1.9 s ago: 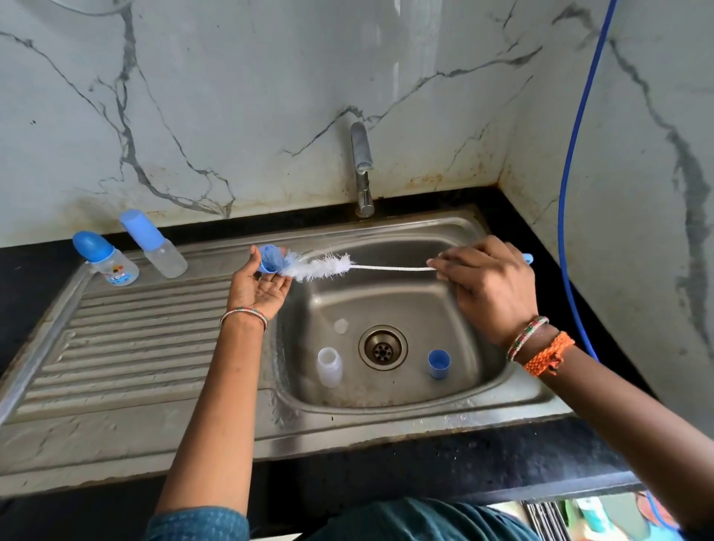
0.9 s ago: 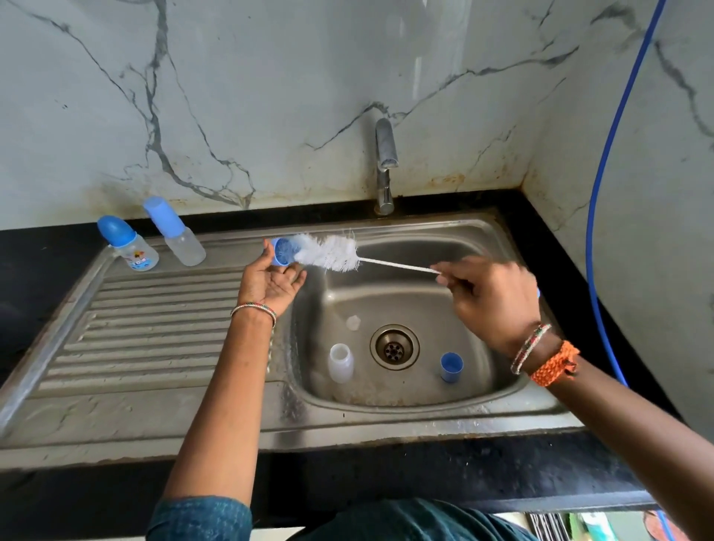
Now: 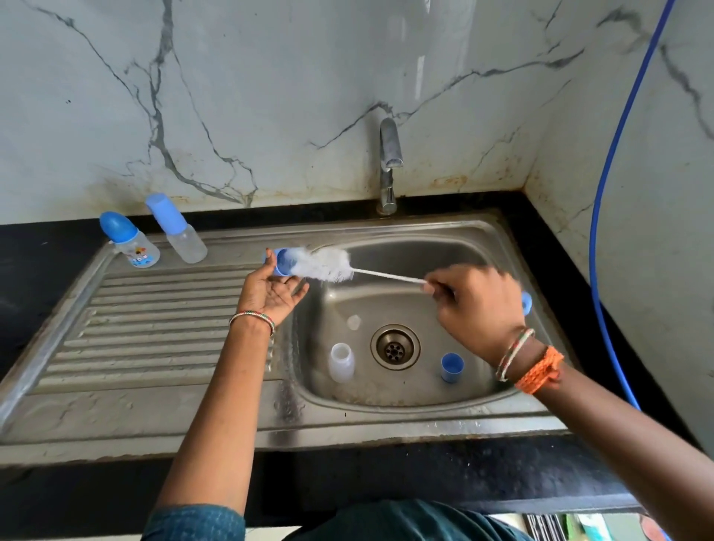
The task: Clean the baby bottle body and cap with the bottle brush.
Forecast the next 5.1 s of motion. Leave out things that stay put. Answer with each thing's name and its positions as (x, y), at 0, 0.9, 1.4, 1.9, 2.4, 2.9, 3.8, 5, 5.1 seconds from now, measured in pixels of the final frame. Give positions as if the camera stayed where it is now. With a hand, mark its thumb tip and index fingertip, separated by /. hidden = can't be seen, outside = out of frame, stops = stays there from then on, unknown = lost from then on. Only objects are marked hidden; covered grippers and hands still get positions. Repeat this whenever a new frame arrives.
blue and white bottle brush: (344, 268) (337, 278) (333, 277) (339, 294) (371, 285) (409, 253) (385, 279) (397, 277) (393, 269)
blue bottle screw ring: (282, 262) (270, 263) (272, 256) (299, 262) (307, 255) (343, 290) hidden (332, 334) (332, 334)
clear bottle nipple: (354, 322) (354, 322) (354, 322) (354, 322) (354, 322) (354, 322) hidden (300, 258) (300, 255)
left hand: (277, 251)/(291, 256) (264, 252)/(274, 254) (265, 247)/(280, 248) (301, 256)/(305, 253) (298, 247)/(311, 253) (356, 295)/(348, 299) (355, 323)/(355, 313) (299, 243)/(307, 254) (297, 237)/(307, 249)
right hand: (437, 289)/(427, 292) (442, 294)/(445, 298) (434, 314)/(442, 336) (448, 334)/(433, 351) (469, 324)/(468, 347) (480, 296)/(480, 308) (456, 307)/(455, 304) (514, 339)/(494, 304) (514, 325)/(495, 293)

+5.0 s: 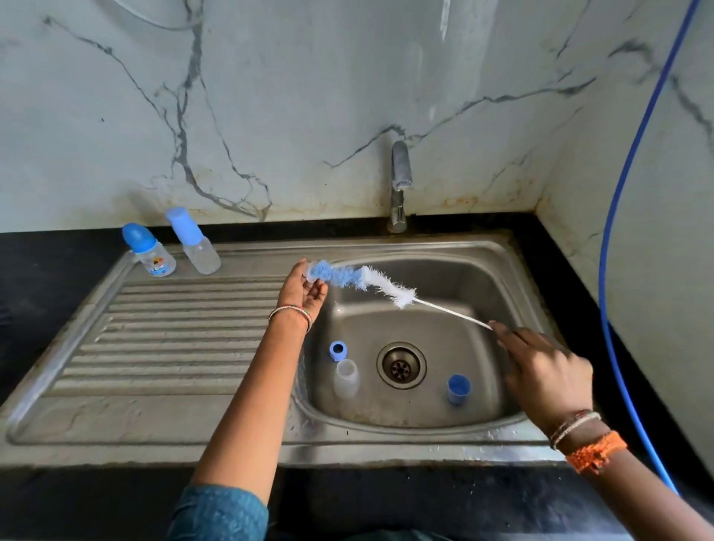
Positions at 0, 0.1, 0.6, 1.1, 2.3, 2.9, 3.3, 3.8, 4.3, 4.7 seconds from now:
blue and white bottle brush: (404, 297) (399, 289) (408, 290) (386, 305) (374, 294) (368, 300) (361, 332) (368, 298) (397, 318) (396, 286)
clear bottle nipple: (309, 274) (310, 271) (314, 256) (309, 256) (283, 253) (274, 267) (300, 260) (288, 273) (298, 276) (351, 311)
left hand: (309, 259)/(317, 270) (307, 254)/(316, 265) (317, 253)/(320, 251) (308, 253)/(317, 249) (291, 255)/(291, 247) (284, 263)/(279, 265) (303, 264)/(308, 259) (293, 268)/(304, 268) (292, 274)/(298, 264) (360, 319)/(359, 311)
right hand: (521, 364)/(500, 328) (520, 350)/(501, 318) (519, 341)/(503, 328) (473, 363)/(476, 360) (462, 337)/(462, 340) (451, 333)/(456, 338) (448, 383)/(453, 400) (475, 330)/(459, 323) (491, 350)/(486, 364) (472, 313)/(464, 324)

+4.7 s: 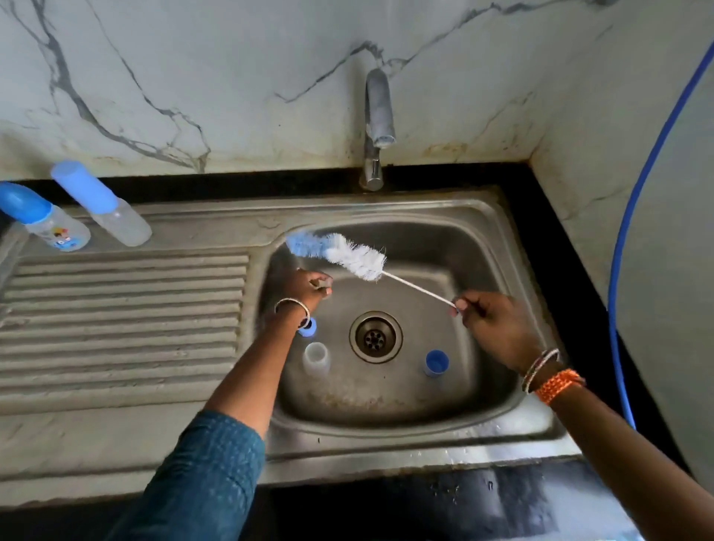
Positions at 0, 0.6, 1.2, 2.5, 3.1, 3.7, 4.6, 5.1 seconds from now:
blue and white bottle brush: (373, 267) (370, 268) (355, 287) (455, 301) (444, 315) (375, 313) (363, 291) (356, 291)
clear bottle nipple: (319, 286) (318, 294) (317, 302) stops
blue bottle cap: (436, 363) (436, 363) (436, 363) (436, 363) (391, 313) (305, 277) (283, 257) (272, 252)
left hand: (330, 295)/(328, 285) (293, 249)/(311, 258) (286, 227)/(294, 218) (433, 329)/(425, 336) (388, 303)/(400, 309) (305, 267)/(301, 267) (283, 245)/(281, 245) (270, 242)/(275, 243)
right hand: (460, 300)/(451, 313) (445, 309)/(436, 313) (433, 355)/(412, 332) (533, 364)/(516, 348) (533, 381)/(523, 375) (475, 349)/(468, 341) (486, 319)/(489, 325) (482, 325)/(478, 323)

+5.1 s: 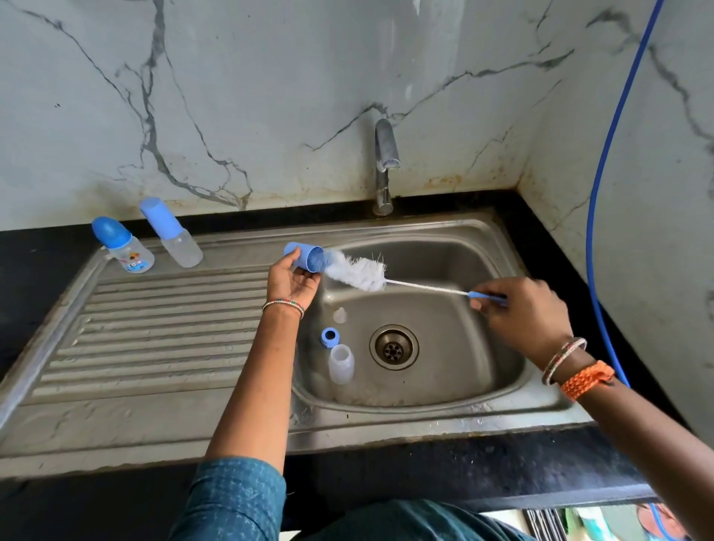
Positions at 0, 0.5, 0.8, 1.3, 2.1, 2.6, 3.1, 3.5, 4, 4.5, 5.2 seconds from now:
blue and white bottle brush: (375, 278) (378, 279) (378, 278) (373, 274) (367, 282) (360, 284) (361, 279) (354, 296) (356, 295) (356, 293) (351, 301)
blue bottle cap: (306, 257) (305, 253) (312, 248) (303, 252) (298, 252) (291, 266) (292, 262) (292, 270) (290, 269) (288, 280) (282, 281)
left hand: (303, 249)/(307, 250) (298, 238)/(312, 247) (305, 249)/(315, 249) (287, 239)/(312, 242) (284, 251)/(301, 250) (279, 242)/(292, 251) (279, 240)/(297, 250) (286, 252)/(288, 259) (284, 251)/(288, 256) (279, 256)/(284, 266) (278, 259)/(274, 268)
right hand: (479, 297)/(476, 297) (484, 307)/(480, 307) (467, 315)/(467, 343) (462, 311)/(464, 337) (452, 313)/(459, 337) (453, 307)/(463, 332) (456, 325)/(456, 335) (449, 324)/(438, 350) (447, 326)/(431, 336) (457, 324)/(434, 311) (452, 338)/(424, 314)

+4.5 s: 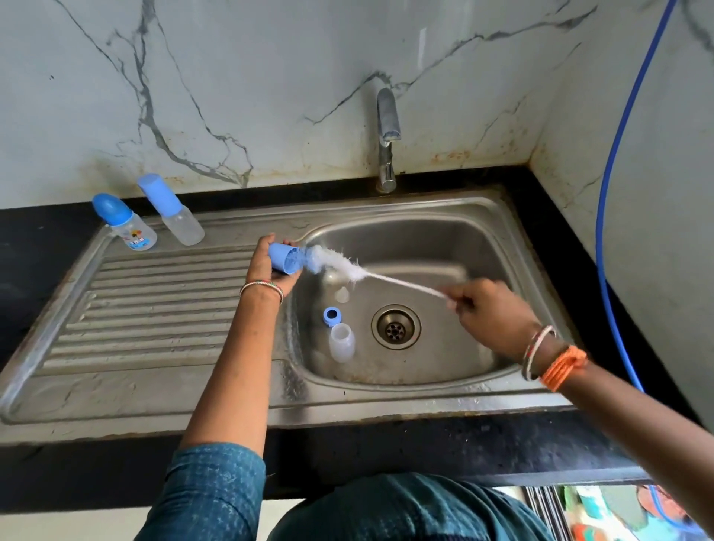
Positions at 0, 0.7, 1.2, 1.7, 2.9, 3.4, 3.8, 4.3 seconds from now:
blue and white bottle brush: (356, 272) (350, 280) (347, 285) (354, 283) (545, 241) (571, 252) stops
blue bottle cap: (286, 258) (280, 259) (286, 262) (284, 258) (407, 261) (433, 299) (427, 341) hidden
left hand: (277, 234)/(282, 244) (277, 237)/(272, 246) (283, 236)/(280, 244) (281, 232)/(281, 240) (398, 240)/(415, 252) (421, 279)/(450, 303) (367, 298)/(371, 302) (321, 296)/(332, 291)
right hand: (456, 304)/(433, 291) (450, 318)/(423, 293) (442, 323)/(418, 312) (450, 324)/(423, 313) (593, 331)/(595, 297) (448, 310)/(470, 261) (419, 351)/(416, 331) (345, 352)/(339, 312)

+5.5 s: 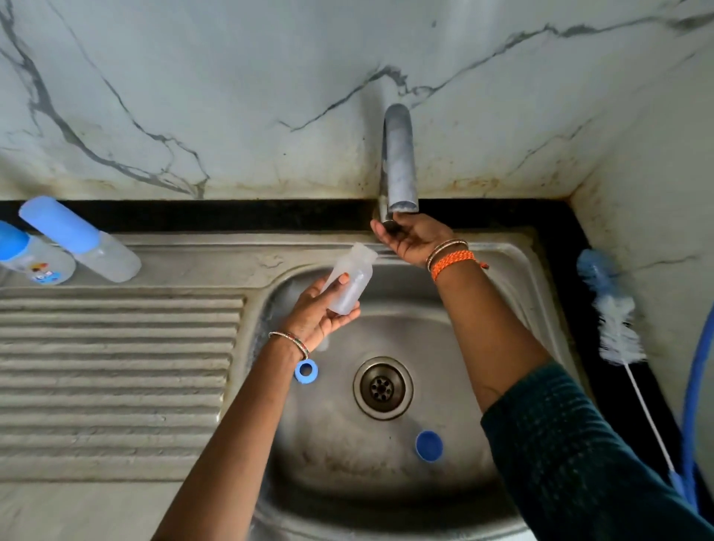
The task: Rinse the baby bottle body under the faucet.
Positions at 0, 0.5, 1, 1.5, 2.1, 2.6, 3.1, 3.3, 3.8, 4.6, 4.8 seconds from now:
translucent open baby bottle body: (349, 279) (345, 287) (370, 304) (379, 303) (357, 295) (372, 305) (362, 309) stops
left hand: (347, 279)/(349, 275) (340, 287)/(345, 283) (364, 288)/(367, 303) (369, 282)/(375, 310) (367, 313)/(341, 283) (355, 289)/(388, 319) (347, 307)/(364, 318) (346, 303)/(367, 321) (347, 304)/(369, 318) stops
right hand: (388, 219)/(384, 216) (387, 219)/(384, 221) (378, 255)/(386, 291) (386, 256)/(384, 275) (380, 282)/(371, 288) (386, 275)/(377, 278) (422, 231)/(413, 250) (399, 203)/(386, 220) (380, 201)/(375, 215) (384, 199)/(375, 214) (389, 217)/(375, 231)

